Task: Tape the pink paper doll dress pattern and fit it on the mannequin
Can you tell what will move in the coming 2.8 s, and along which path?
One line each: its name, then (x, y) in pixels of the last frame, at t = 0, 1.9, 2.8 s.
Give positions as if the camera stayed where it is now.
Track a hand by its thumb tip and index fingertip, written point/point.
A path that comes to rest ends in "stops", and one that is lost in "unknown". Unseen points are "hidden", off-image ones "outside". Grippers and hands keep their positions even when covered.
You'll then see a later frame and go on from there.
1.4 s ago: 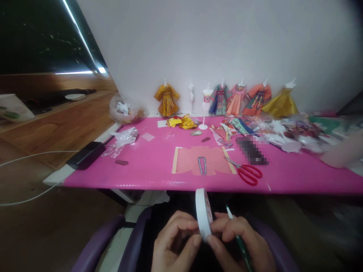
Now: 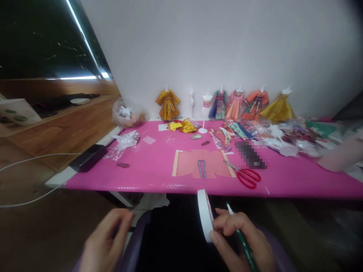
white tape roll: (205, 215) (202, 214) (205, 225)
green pencil: (242, 238) (242, 238) (268, 235)
left hand: (141, 218)/(141, 223) (138, 206)/(139, 208) (134, 205)/(127, 195)
right hand: (215, 229)/(225, 239) (215, 231)/(226, 244) (230, 224)/(237, 220)

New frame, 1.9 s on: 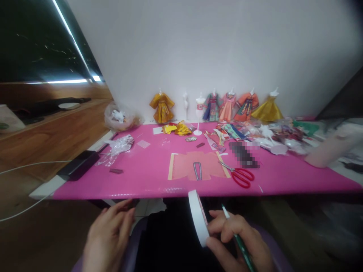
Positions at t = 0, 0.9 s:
white tape roll: (199, 218) (202, 228)
green pencil: (238, 240) (263, 235)
left hand: (134, 214)/(135, 215) (129, 212)/(122, 203)
right hand: (212, 234)/(223, 246) (226, 226)/(233, 221)

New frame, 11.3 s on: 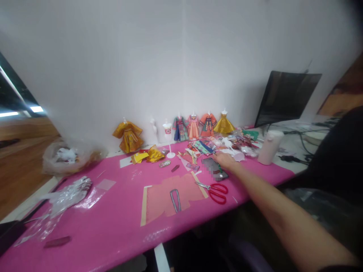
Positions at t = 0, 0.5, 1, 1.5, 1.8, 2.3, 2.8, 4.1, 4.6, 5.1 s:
white tape roll: hidden hidden hidden (171, 271) outside (169, 271) (168, 264) (154, 264) (164, 265) (147, 266)
red-handled scissors: (213, 190) (213, 190) (213, 190) (213, 190) (213, 190) (213, 190) (213, 190) (213, 190) (214, 195) (184, 242)
right hand: (212, 157)/(212, 153) (224, 166)/(224, 162) (190, 176)/(188, 180) outside outside outside outside (206, 206)/(204, 205) (218, 195)/(217, 189) (213, 231)/(199, 212)

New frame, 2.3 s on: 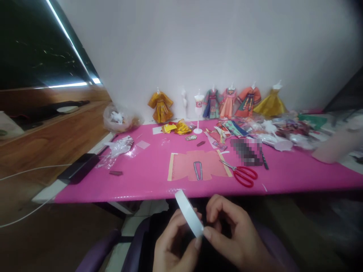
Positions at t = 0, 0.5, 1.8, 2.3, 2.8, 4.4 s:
white tape roll: (189, 214) (188, 209) (177, 205) (185, 209) (171, 204) (171, 204)
red-handled scissors: (240, 173) (240, 173) (240, 173) (240, 173) (216, 194) hidden
left hand: (203, 234)/(200, 218) (198, 229)/(201, 216) (181, 214)/(178, 205) (187, 216)/(187, 207) (171, 207)/(173, 200) (174, 212)/(171, 202)
right hand: (207, 230)/(211, 229) (207, 223)/(207, 234) (228, 180)/(225, 179) (241, 175)/(241, 170) (236, 200)/(222, 182) unknown

